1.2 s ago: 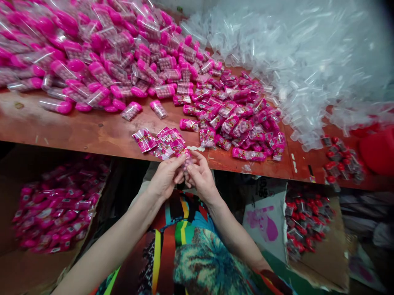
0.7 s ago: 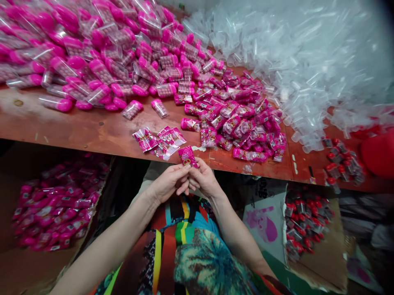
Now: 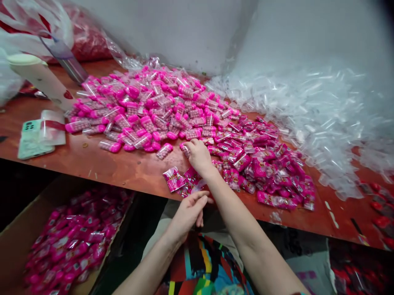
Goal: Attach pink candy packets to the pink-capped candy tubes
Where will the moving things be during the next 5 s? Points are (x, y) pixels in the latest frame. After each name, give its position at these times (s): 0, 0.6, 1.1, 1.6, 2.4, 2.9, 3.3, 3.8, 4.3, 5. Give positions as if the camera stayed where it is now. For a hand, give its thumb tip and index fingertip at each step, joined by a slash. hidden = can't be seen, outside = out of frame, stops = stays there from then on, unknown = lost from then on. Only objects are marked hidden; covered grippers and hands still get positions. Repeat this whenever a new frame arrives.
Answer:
pink-capped candy tube: (185, 150) (185, 150) (185, 150) (185, 150) (185, 150) (185, 150) (185, 150) (185, 146) (191, 178) (204, 192)
pink printed candy packet: hidden hidden hidden (200, 179) (193, 182) (187, 177) (166, 167) (150, 167) (167, 175) (197, 184)
left hand: (208, 197)/(211, 194) (211, 203)/(214, 200) (204, 199)/(205, 188) (204, 192)/(200, 179) (198, 184)/(191, 193) (194, 180)/(190, 190) (171, 170)/(170, 180) (156, 169)/(149, 180) (170, 174)/(165, 183) (200, 187)/(194, 201)
right hand: (190, 149)/(185, 146) (188, 148)/(187, 142) (204, 178)/(206, 178) (210, 181)/(209, 183) (209, 181)/(207, 177) (195, 180)/(194, 176) (175, 171)/(169, 167) (184, 147)/(185, 142) (193, 184)/(192, 174) (201, 203)/(206, 185)

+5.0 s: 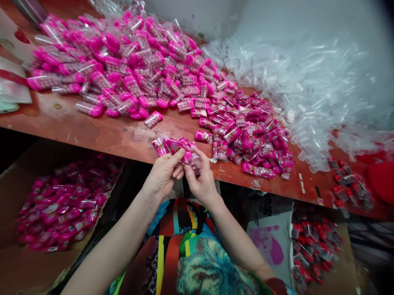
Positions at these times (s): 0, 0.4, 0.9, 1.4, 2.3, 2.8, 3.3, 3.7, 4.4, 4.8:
pink printed candy packet: (183, 147) (191, 150) (188, 157) (188, 160) hidden hidden hidden hidden hidden hidden
pink-capped candy tube: (153, 120) (153, 120) (153, 120) (153, 120) (153, 120) (153, 120) (153, 120) (150, 121) (174, 139) (187, 152)
pink printed candy packet: hidden hidden hidden hidden (190, 152) (190, 149) (161, 138) (122, 134) (145, 136) (173, 139)
left hand: (187, 150)/(180, 164) (194, 156)/(192, 166) (199, 162)/(198, 174) (204, 163)/(192, 152) (190, 156)/(185, 148) (194, 153)/(188, 163) (169, 142)/(165, 155) (130, 138)/(127, 149) (146, 136)/(144, 145) (176, 141)/(176, 154)
right hand: (187, 166)/(193, 151) (192, 165)/(197, 150) (201, 166)/(198, 158) (203, 167)/(202, 166) (197, 151)/(196, 156) (197, 152)/(200, 147) (175, 144)/(169, 143) (144, 115)/(154, 117) (172, 137)/(172, 133) (188, 151)/(189, 146)

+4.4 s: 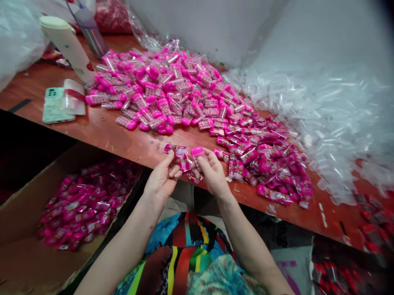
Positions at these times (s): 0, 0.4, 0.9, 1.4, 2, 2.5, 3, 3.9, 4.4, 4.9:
pink-capped candy tube: (198, 155) (209, 168) (213, 171) (211, 169) (230, 160) hidden hidden hidden hidden hidden
pink printed candy packet: (175, 151) (199, 156) (209, 162) (210, 164) (230, 158) hidden hidden hidden hidden hidden
pink printed candy packet: hidden hidden hidden hidden hidden (206, 165) (211, 163) (207, 163) (208, 160) (193, 146)
left hand: (175, 151)/(173, 158) (202, 158)/(201, 170) (218, 168)/(213, 178) (220, 173)/(215, 182) (219, 174)/(218, 177) (207, 169)/(205, 166) (215, 168)/(208, 176) (209, 168)/(205, 177) (213, 163)/(207, 174) (198, 146)/(194, 155)
right hand: (200, 155)/(198, 150) (213, 169)/(211, 163) (214, 177)/(213, 163) (218, 176)/(216, 168) (237, 166)/(240, 158) (211, 163)/(211, 167) (215, 167)/(214, 170) (213, 167)/(213, 171) (213, 164)/(211, 167) (200, 144)/(199, 154)

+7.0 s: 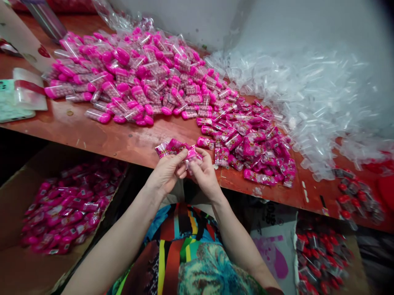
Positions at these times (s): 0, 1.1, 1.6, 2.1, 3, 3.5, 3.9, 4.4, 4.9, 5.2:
pink printed candy packet: (180, 147) (185, 150) (190, 158) hidden hidden hidden hidden hidden hidden hidden
pink-capped candy tube: (190, 114) (190, 114) (190, 114) (190, 114) (190, 114) (190, 114) (190, 114) (186, 114) (187, 118) (192, 140)
pink printed candy packet: hidden hidden hidden hidden (195, 155) (185, 151) (176, 142) (160, 126) (157, 128) (170, 139)
left hand: (191, 150)/(189, 161) (193, 158)/(192, 167) (197, 159)/(193, 169) (196, 166)/(198, 168) (194, 157)/(187, 162) (185, 155)/(181, 168) (177, 146)/(173, 156) (162, 128)/(157, 137) (160, 131)/(155, 140) (175, 144)/(172, 152)
right hand: (191, 162)/(194, 151) (191, 168)/(195, 154) (196, 170)/(197, 159) (221, 149)/(228, 138) (199, 155)/(203, 158) (196, 149)/(196, 148) (186, 146)/(184, 144) (187, 118)/(183, 115) (181, 123)/(183, 117) (178, 145)/(183, 140)

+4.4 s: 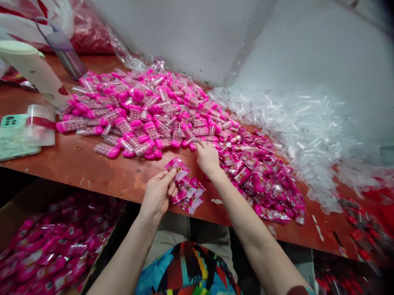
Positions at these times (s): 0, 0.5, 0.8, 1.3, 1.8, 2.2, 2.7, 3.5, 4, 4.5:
pink-capped candy tube: (196, 146) (197, 151) (206, 178) (218, 185) (216, 199) (213, 198) (221, 196) (213, 205) (210, 198) (211, 196)
pink printed candy packet: (177, 166) (174, 169) (187, 180) (197, 190) (198, 189) (201, 190) (199, 190) (206, 188) (203, 186) (209, 193)
left hand: (180, 170)/(173, 178) (177, 173)/(171, 181) (194, 187)/(189, 194) (208, 192)/(202, 199) (202, 188)/(197, 200) (205, 189)/(200, 201) (204, 189)/(201, 196) (215, 196)/(209, 206) (213, 193)/(208, 204) (218, 203)/(213, 216)
right hand: (198, 152)/(194, 148) (193, 158)/(195, 152) (195, 187)/(199, 179) (207, 188)/(211, 183) (221, 196)/(218, 197) (217, 198)/(214, 197) (222, 201)/(220, 188) (206, 211)/(215, 194) (215, 208)/(215, 198) (216, 206)/(213, 195)

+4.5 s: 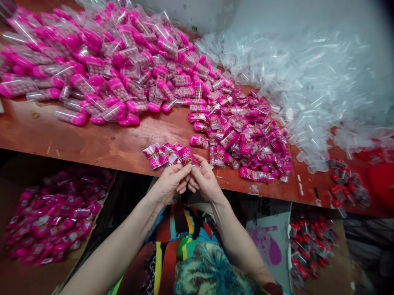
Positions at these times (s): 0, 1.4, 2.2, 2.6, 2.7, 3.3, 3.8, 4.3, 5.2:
pink-capped candy tube: (198, 108) (198, 108) (198, 108) (198, 108) (198, 108) (186, 117) (171, 139) (185, 154) (190, 165)
pink printed candy packet: hidden (175, 154) (170, 147) (161, 134) (157, 130) (142, 132) (142, 140) (165, 150) (178, 149)
left hand: (194, 166)/(190, 178) (183, 165)/(184, 162) (177, 148)/(174, 156) (168, 135)/(161, 146) (162, 131)/(159, 140) (145, 133)/(138, 140) (142, 140)/(139, 146) (168, 148)/(164, 155) (184, 158)/(183, 169)
right hand: (192, 168)/(191, 160) (177, 154)/(179, 150) (180, 151)/(183, 144) (173, 139)/(166, 136) (168, 135)/(160, 132) (183, 114)/(188, 111) (177, 139)/(174, 130) (188, 161)/(191, 150) (187, 174)/(193, 158)

